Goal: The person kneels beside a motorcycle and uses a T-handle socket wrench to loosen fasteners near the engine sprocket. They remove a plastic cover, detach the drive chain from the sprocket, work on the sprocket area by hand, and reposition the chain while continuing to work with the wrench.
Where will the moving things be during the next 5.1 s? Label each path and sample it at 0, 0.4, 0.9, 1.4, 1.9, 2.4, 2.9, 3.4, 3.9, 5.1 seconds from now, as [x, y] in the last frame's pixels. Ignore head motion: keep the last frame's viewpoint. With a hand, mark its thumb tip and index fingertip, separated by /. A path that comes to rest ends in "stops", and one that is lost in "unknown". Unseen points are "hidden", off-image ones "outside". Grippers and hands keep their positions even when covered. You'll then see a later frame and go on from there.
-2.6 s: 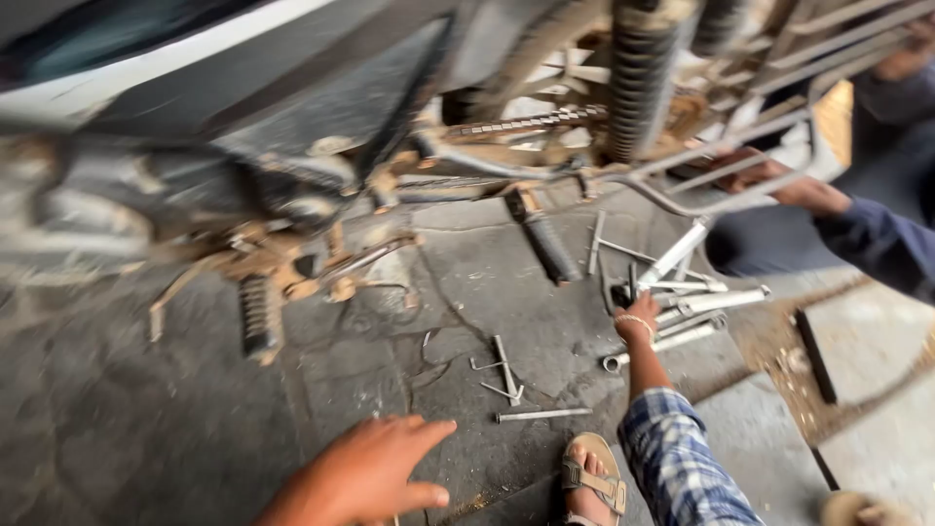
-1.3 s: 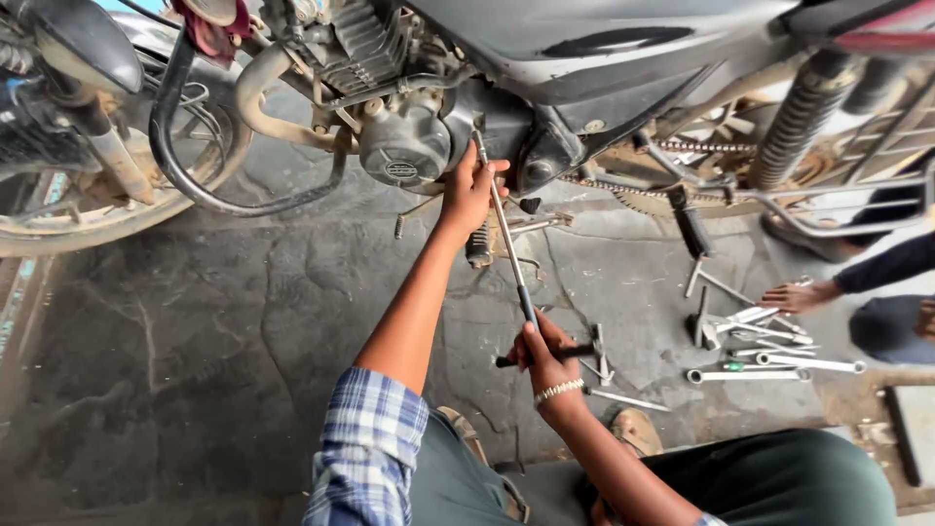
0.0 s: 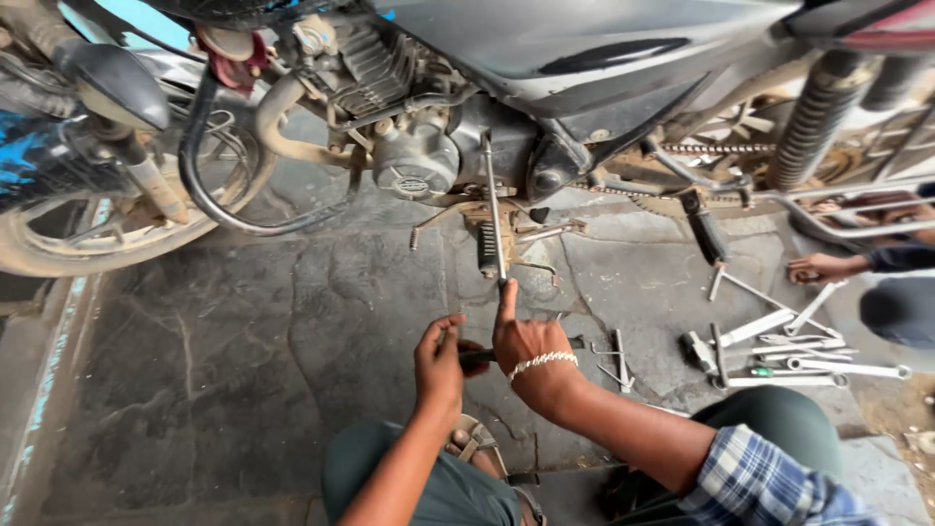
T-handle socket wrench: [500, 270] [519, 266] [513, 248] [518, 255] [515, 257] [519, 260] [515, 264] [508, 248] [512, 255] [522, 255]
left hand: [453, 328]/[465, 321] [493, 320]/[502, 315] [517, 224]/[522, 247] [522, 224]/[528, 249] [518, 219]/[524, 243] [521, 217]/[524, 242] [516, 211]/[522, 235] [516, 221]/[522, 242] [519, 220]/[528, 238] [536, 245]/[539, 251]
right hand: [507, 342]/[518, 279] [506, 346]/[548, 311] [549, 355]/[564, 331] [517, 325]/[547, 286] [556, 287]/[521, 303] [569, 328]/[528, 345] [580, 343]/[533, 364] [517, 315]/[525, 294] [516, 333]/[519, 303] [564, 330]/[492, 336]

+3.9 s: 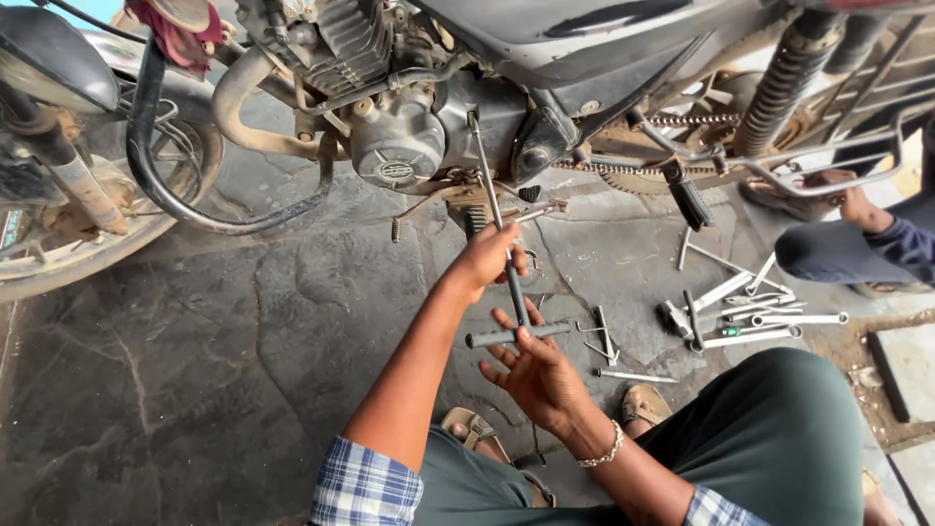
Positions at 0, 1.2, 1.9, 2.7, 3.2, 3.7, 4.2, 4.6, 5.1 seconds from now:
T-handle socket wrench: [507, 254] [516, 253] [513, 253] [518, 256] [521, 250] [519, 255] [528, 249] [520, 251] [514, 254]
left hand: [509, 219]/[519, 237] [528, 243]/[531, 249] [528, 247]/[529, 254] [533, 252]/[533, 256] [535, 255]/[538, 254] [537, 258]/[538, 258] [552, 256]/[551, 258] [534, 237]/[533, 249] [525, 241]/[526, 253]
right hand: [522, 330]/[518, 301] [566, 324]/[493, 337] [565, 350]/[546, 355] [557, 333]/[530, 325] [588, 341]/[537, 360] [570, 343]/[563, 352] [529, 331]/[533, 290] [541, 319]/[543, 294] [520, 333]/[537, 304]

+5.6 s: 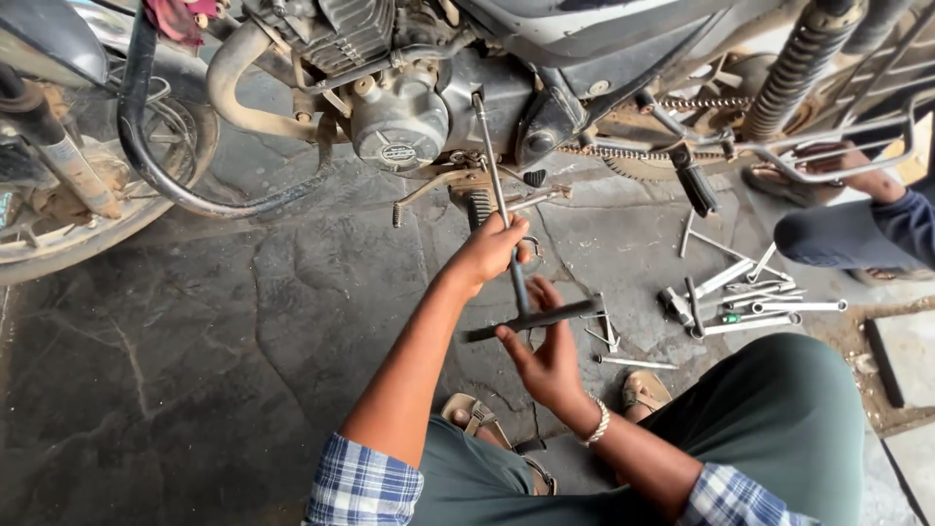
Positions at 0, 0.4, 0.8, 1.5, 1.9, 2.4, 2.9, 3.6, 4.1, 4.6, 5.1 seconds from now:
left hand: [523, 220]/[526, 227] [523, 217]/[525, 225] [535, 232]/[532, 234] [533, 240]/[530, 238] [533, 239]/[533, 235] [538, 240]/[537, 239] [531, 240]/[529, 236] stops
right hand: [508, 330]/[532, 283] [548, 351]/[564, 343] [517, 322]/[553, 270] [516, 319]/[551, 277] [563, 304]/[505, 328] [531, 334]/[558, 323] [525, 307]/[556, 276] [534, 325]/[553, 305] [525, 323]/[553, 285] [535, 331]/[559, 310] [541, 346]/[540, 346]

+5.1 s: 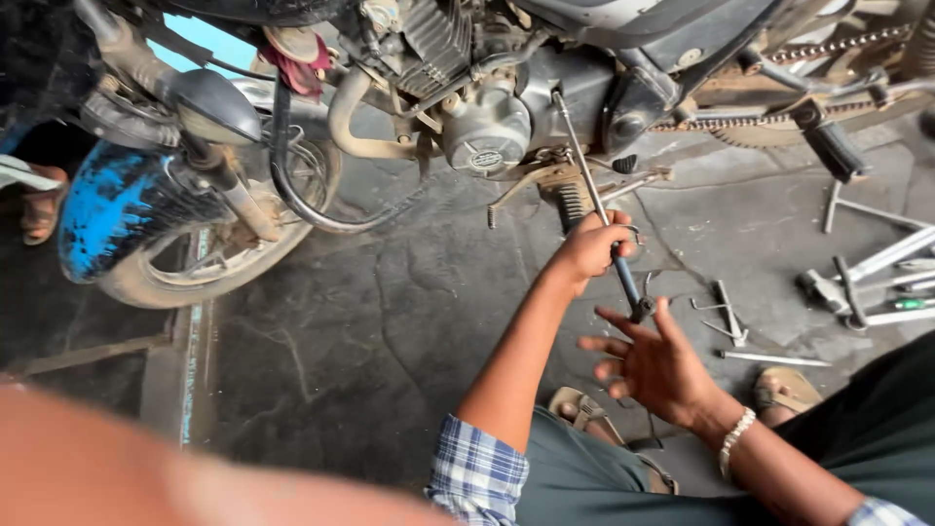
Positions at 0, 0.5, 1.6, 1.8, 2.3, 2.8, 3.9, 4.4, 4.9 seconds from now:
T-handle socket wrench: [608, 234] [609, 235] [605, 234] [603, 239] [604, 232] [602, 231] [585, 233] [571, 244] [597, 264]
left hand: [623, 231]/[625, 223] [625, 233]/[628, 222] [616, 211]/[620, 215] [593, 186]/[609, 225] [588, 177]/[606, 223] [602, 194]/[604, 205] [583, 207]/[590, 219] [578, 203]/[579, 196] [599, 225]/[597, 223]
right hand: [636, 335]/[635, 336] [645, 337]/[654, 341] [638, 348]/[645, 351] [674, 272]/[672, 273] [615, 264]/[597, 272] [611, 257]/[596, 269] [595, 299]/[582, 299] [592, 287]/[577, 276] [592, 310]/[585, 307]

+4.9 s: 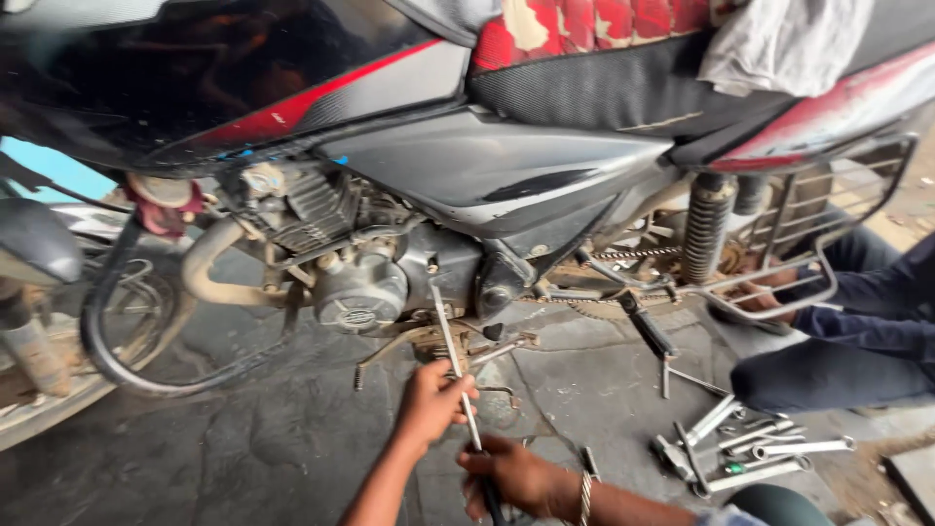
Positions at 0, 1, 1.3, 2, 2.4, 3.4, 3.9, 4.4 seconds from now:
T-handle socket wrench: [469, 413] [498, 407] [496, 406] [486, 405] [473, 402] [476, 423] [478, 418] [480, 410]
metal gear shift lever: [392, 343] [403, 333] [396, 325] [404, 329] stops
left hand: [468, 377]/[468, 373] [387, 356]/[373, 374] [369, 338]/[372, 340] [388, 351]/[359, 351] [523, 458]/[482, 409] [480, 450]/[482, 470] [463, 381]/[447, 369] [487, 365]/[475, 376]
right hand: [464, 463]/[460, 459] [512, 415]/[496, 436] [505, 411]/[490, 433] [495, 409]/[474, 430] [478, 411]/[474, 427] [477, 446]/[483, 459] [480, 429]/[472, 435] [465, 431]/[475, 430]

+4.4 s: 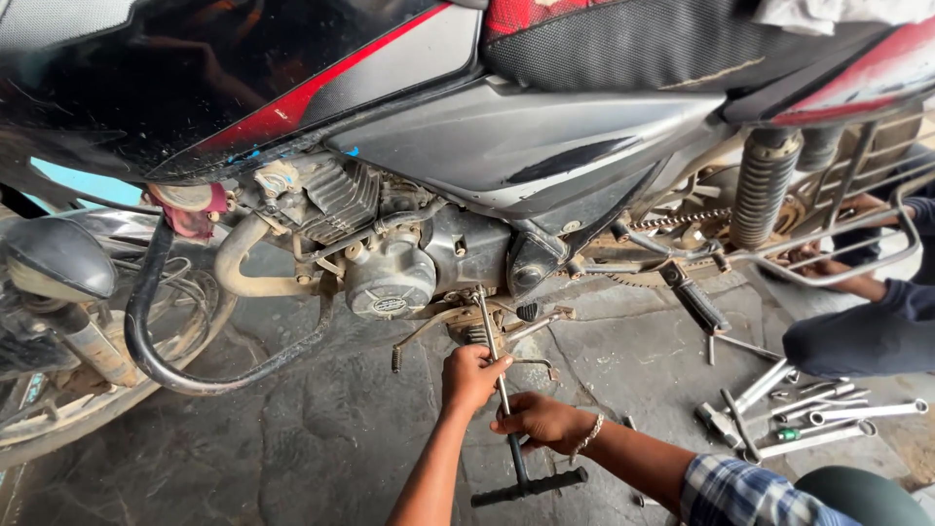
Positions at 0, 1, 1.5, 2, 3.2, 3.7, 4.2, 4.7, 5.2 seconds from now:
left hand: [511, 359]/[500, 370] [497, 359]/[491, 351] [504, 364]/[484, 345] [503, 364]/[489, 346] [501, 358]/[488, 344] [501, 359]/[487, 342] stops
right hand: [491, 426]/[501, 423] [493, 438]/[493, 431] [493, 439]/[499, 430] [491, 446]/[501, 429] [491, 438]/[496, 436] [489, 445]/[498, 432] [487, 438]/[503, 437] [496, 435]/[504, 438] [501, 420]/[498, 419]

